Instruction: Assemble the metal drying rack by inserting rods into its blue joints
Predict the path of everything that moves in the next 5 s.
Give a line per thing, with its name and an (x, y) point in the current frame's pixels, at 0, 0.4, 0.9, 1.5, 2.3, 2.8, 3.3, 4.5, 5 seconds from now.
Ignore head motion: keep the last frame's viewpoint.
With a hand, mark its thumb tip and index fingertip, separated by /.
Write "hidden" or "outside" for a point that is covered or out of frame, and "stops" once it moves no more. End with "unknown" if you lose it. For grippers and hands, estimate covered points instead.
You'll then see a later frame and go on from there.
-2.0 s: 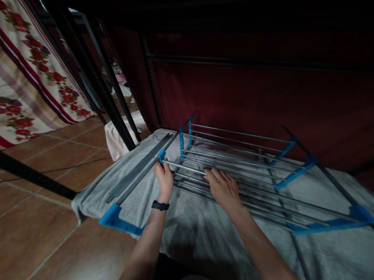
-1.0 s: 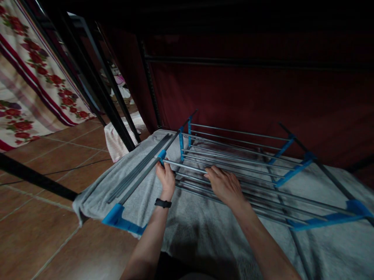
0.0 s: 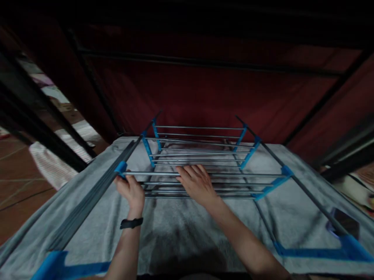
left hand: (130, 173)/(129, 170) (130, 172)/(126, 167) (130, 171)/(127, 167) (132, 173)/(129, 170) (127, 186)/(125, 182) (143, 207)/(141, 197) outside/(97, 272) (133, 133)/(135, 129) (201, 137)/(205, 132)
right hand: (180, 179)/(179, 171) (194, 177)/(196, 178) (193, 177)/(196, 178) (200, 190)/(191, 184) (208, 177)/(204, 170) (200, 194)/(194, 185) (202, 167)/(195, 165) (198, 144)/(190, 137) unknown

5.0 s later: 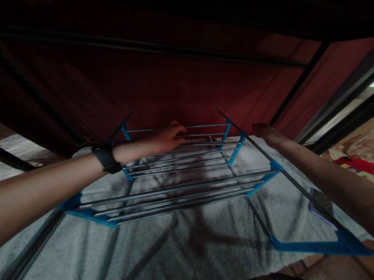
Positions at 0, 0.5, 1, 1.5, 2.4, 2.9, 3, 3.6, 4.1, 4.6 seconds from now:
metal drying rack with blue joints: (187, 171) (188, 174) (191, 173) (191, 174) (189, 175) (191, 175) (191, 174) (187, 176) (186, 177) (182, 177)
left hand: (183, 141)/(187, 134) (237, 145)/(238, 146) (240, 141)/(238, 143) (240, 140)/(238, 142) (240, 140)/(238, 141) (233, 146)/(234, 141) (224, 146)/(227, 140) (122, 133)/(123, 123) (100, 163)/(110, 156) (121, 172)/(125, 169)

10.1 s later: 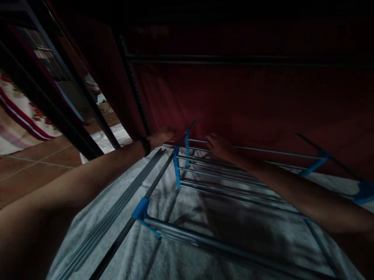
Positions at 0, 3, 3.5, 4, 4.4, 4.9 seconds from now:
left hand: (184, 132)/(183, 133) (235, 154)/(235, 150) (321, 196)/(318, 195) (358, 194)/(355, 193) (365, 194)/(356, 194) (363, 193)/(357, 196)
right hand: (208, 144)/(204, 140) outside (359, 178)/(353, 181) (357, 178)/(343, 178) (358, 178)/(350, 181) unknown

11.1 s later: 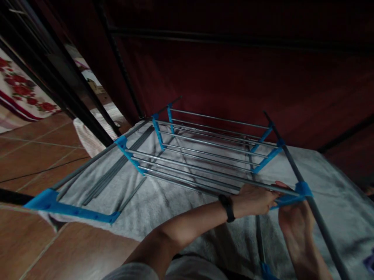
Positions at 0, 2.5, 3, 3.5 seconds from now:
left hand: (277, 205)/(285, 198) (144, 185)/(144, 176) (143, 182)/(145, 178) (144, 181)/(146, 179)

